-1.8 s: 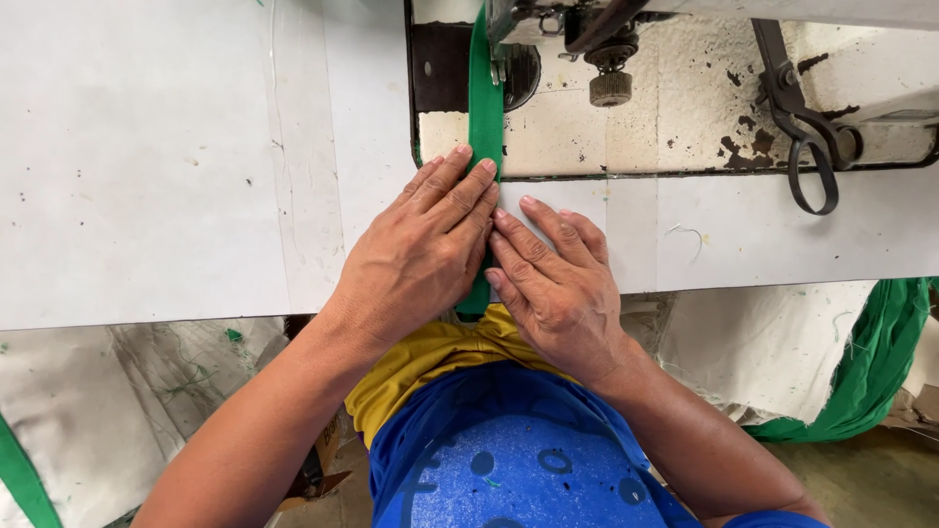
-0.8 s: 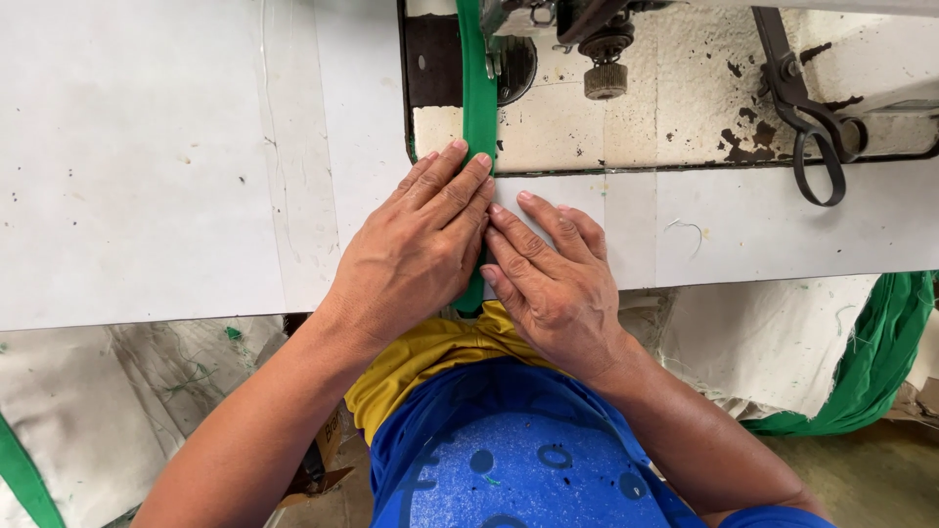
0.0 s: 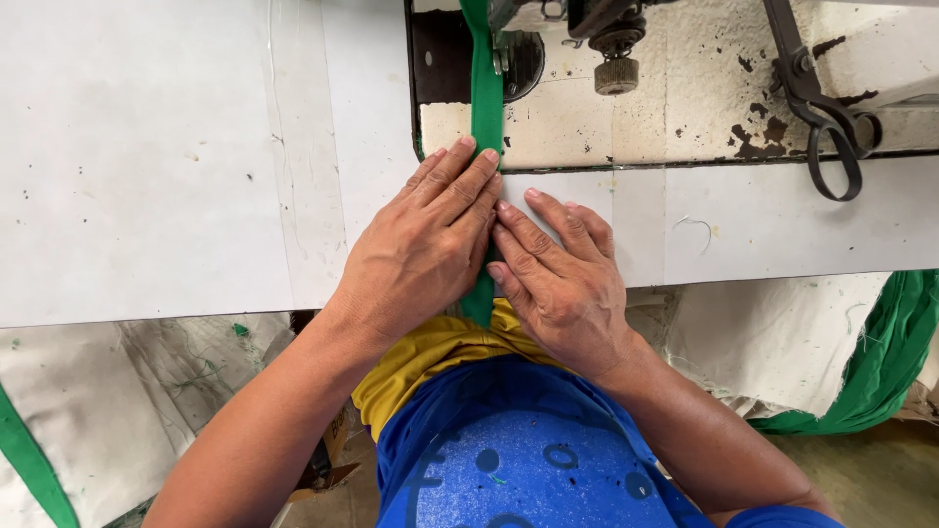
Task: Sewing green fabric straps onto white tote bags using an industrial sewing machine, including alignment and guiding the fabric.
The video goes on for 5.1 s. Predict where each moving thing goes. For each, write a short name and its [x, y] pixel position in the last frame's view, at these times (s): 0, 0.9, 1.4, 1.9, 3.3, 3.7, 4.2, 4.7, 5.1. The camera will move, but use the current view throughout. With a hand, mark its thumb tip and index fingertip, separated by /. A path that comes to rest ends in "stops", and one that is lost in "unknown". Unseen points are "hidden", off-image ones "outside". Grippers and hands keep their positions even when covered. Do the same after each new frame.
long green fabric strap: [487, 120] [494, 186] [480, 215] [487, 206] [479, 117] [480, 114] [479, 109] stops
left hand: [488, 219]/[503, 178] [496, 129]/[494, 110] [488, 119]/[479, 111] [494, 98]/[479, 90] [487, 194]/[496, 162] stops
right hand: [493, 259]/[493, 225] [488, 287]/[492, 243] [483, 234]/[485, 177] [489, 218]/[492, 162] [491, 241]/[488, 206] stops

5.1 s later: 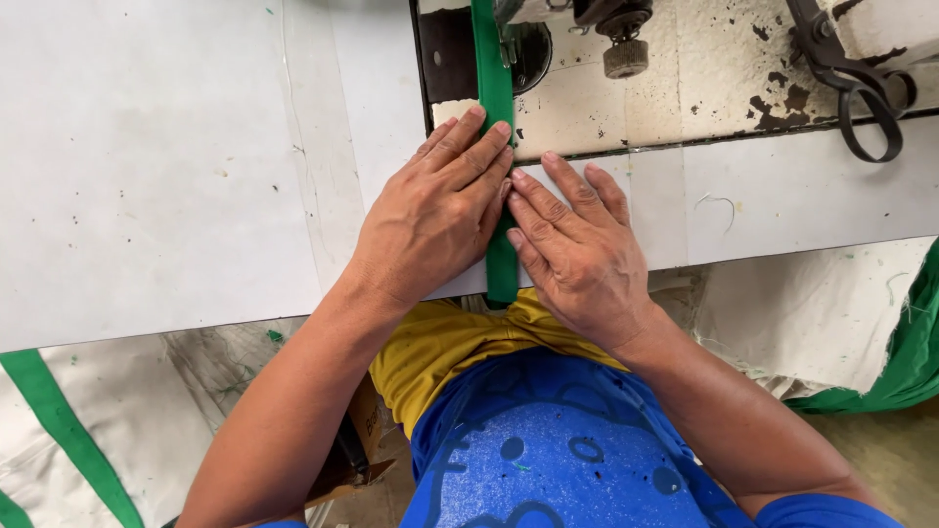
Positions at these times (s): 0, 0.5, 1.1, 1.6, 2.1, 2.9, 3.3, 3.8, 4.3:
long green fabric strap: [497, 100] [496, 104] [498, 102] [497, 103] [499, 92] [490, 59] [500, 82] [483, 152] [503, 137]
left hand: [507, 184]/[514, 148] [509, 186]/[514, 148] [507, 182]/[514, 146] [506, 181]/[514, 145] [507, 181]/[515, 145] [508, 137]/[508, 114] [504, 114]/[504, 99] [471, 62]/[493, 42] [509, 148]/[511, 111]
right hand: [513, 227]/[507, 193] [512, 227]/[505, 194] [512, 226]/[506, 191] [512, 224]/[506, 192] [513, 225]/[508, 192] [490, 228]/[502, 182] [493, 279]/[498, 235] [507, 289]/[460, 276] [503, 267]/[494, 251]

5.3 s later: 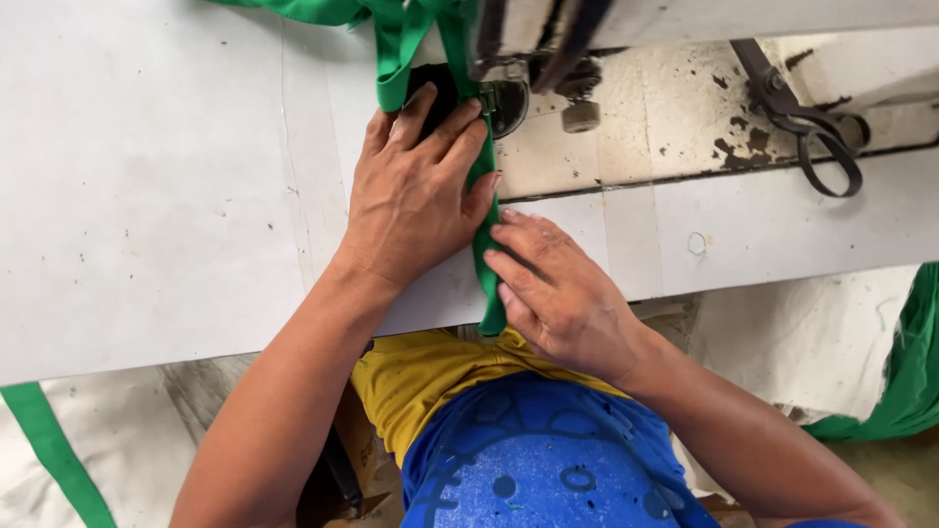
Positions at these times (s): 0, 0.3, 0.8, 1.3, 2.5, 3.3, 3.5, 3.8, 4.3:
long green fabric strap: [484, 164] [499, 196] [491, 183] [480, 206] [493, 272] [477, 185] stops
left hand: [486, 174]/[478, 132] [501, 173]/[502, 147] [502, 188]/[490, 148] [498, 253]/[494, 203] [516, 289]/[502, 209] [490, 272]/[497, 222] [487, 269]/[496, 219] [487, 266]/[495, 219] [485, 253]/[495, 214]
right hand: [495, 291]/[483, 261] [491, 293]/[496, 240] outside [750, 270]/[717, 239] [510, 394]/[526, 426] [497, 278]/[489, 250] [495, 274]/[487, 246] [496, 272]/[488, 245] [495, 264]/[489, 238]

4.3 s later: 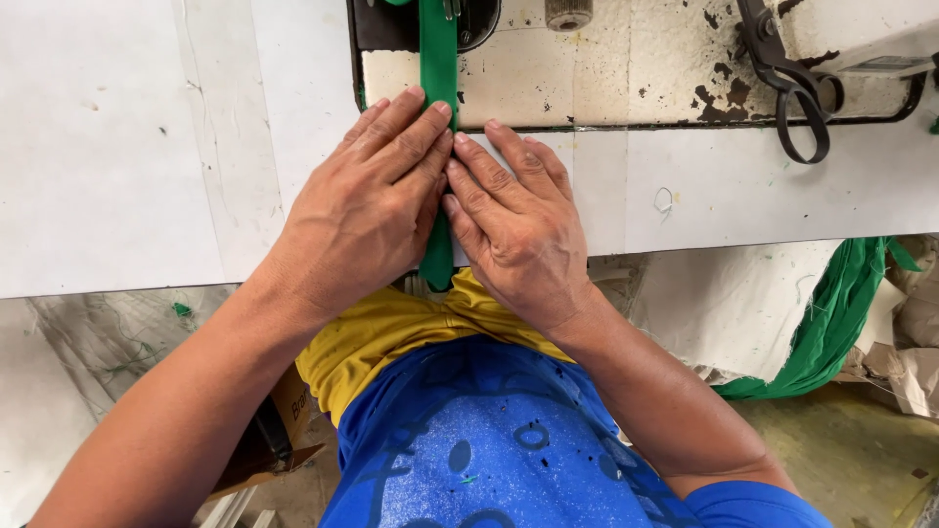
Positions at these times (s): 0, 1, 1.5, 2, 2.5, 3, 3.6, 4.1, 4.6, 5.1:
long green fabric strap: [439, 85] [461, 239] [445, 109] [442, 144] [443, 41] [443, 45] [440, 37] stops
left hand: [440, 179]/[456, 133] [475, 283]/[457, 264] [464, 275]/[417, 281] [457, 190]/[443, 80] [466, 212]/[464, 94] [456, 194]/[461, 93] [450, 187]/[462, 95] stops
right hand: [451, 194]/[446, 163] [507, 342]/[442, 438] [436, 244]/[427, 163] [463, 285]/[451, 234] [433, 275]/[441, 235] [429, 253]/[437, 228] [431, 247]/[435, 223] [432, 247]/[435, 224] [433, 243]/[434, 222] [436, 240]/[434, 220]

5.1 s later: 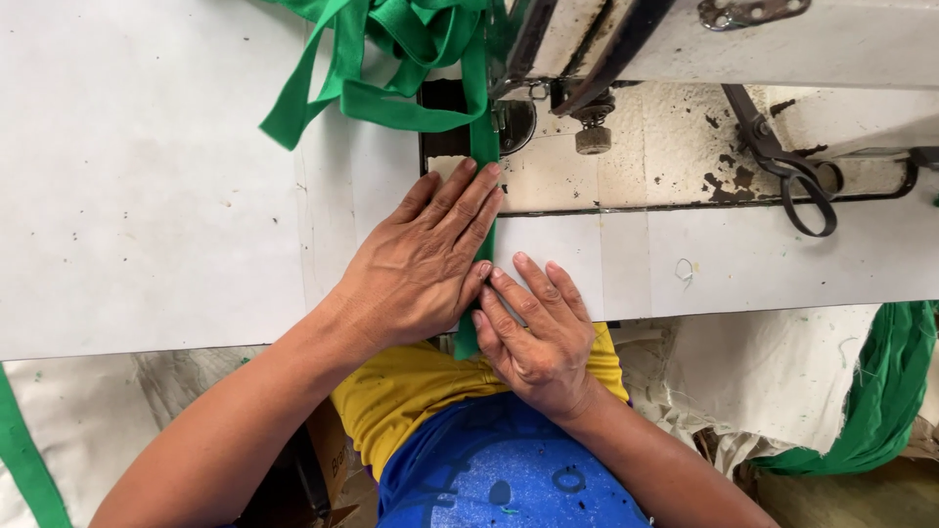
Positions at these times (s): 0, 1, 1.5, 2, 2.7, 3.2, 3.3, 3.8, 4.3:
long green fabric strap: [486, 150] [486, 145] [485, 153] [486, 151] [487, 160] [489, 188] [486, 183] [482, 137] [481, 135]
left hand: [488, 262]/[500, 193] [487, 251]/[500, 184] [489, 232]/[490, 193] [498, 201]/[480, 176] [490, 173]/[477, 152] [499, 159]/[483, 129] [498, 157]/[482, 129] [487, 225]/[500, 186] [486, 221]/[499, 173]
right hand: [479, 310]/[478, 293] [480, 301]/[482, 283] [454, 342]/[461, 304] [461, 301]/[464, 273] [480, 276]/[478, 240] [483, 260]/[482, 223] [482, 264]/[481, 221] [478, 299]/[478, 249] [472, 298]/[477, 244]

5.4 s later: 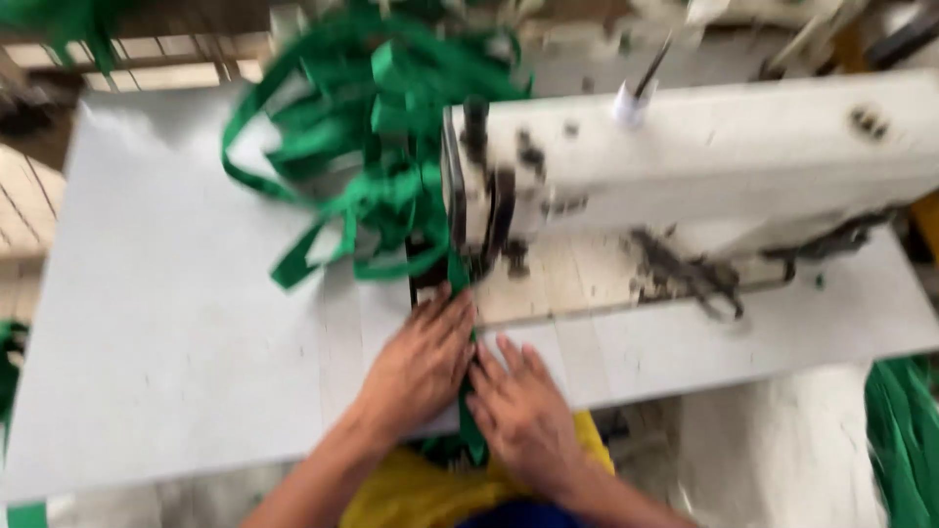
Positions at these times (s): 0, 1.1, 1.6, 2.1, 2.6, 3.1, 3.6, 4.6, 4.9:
long green fabric strap: [459, 276] [458, 285] [459, 289] [458, 288] [459, 287] [461, 285] [462, 285] [457, 291] [459, 297]
left hand: [467, 346]/[473, 311] [466, 356]/[474, 318] [464, 355]/[474, 317] [466, 355]/[474, 318] [465, 355]/[474, 317] [464, 358]/[474, 317] [448, 329]/[453, 297] [453, 382]/[472, 339] [460, 388]/[477, 339]

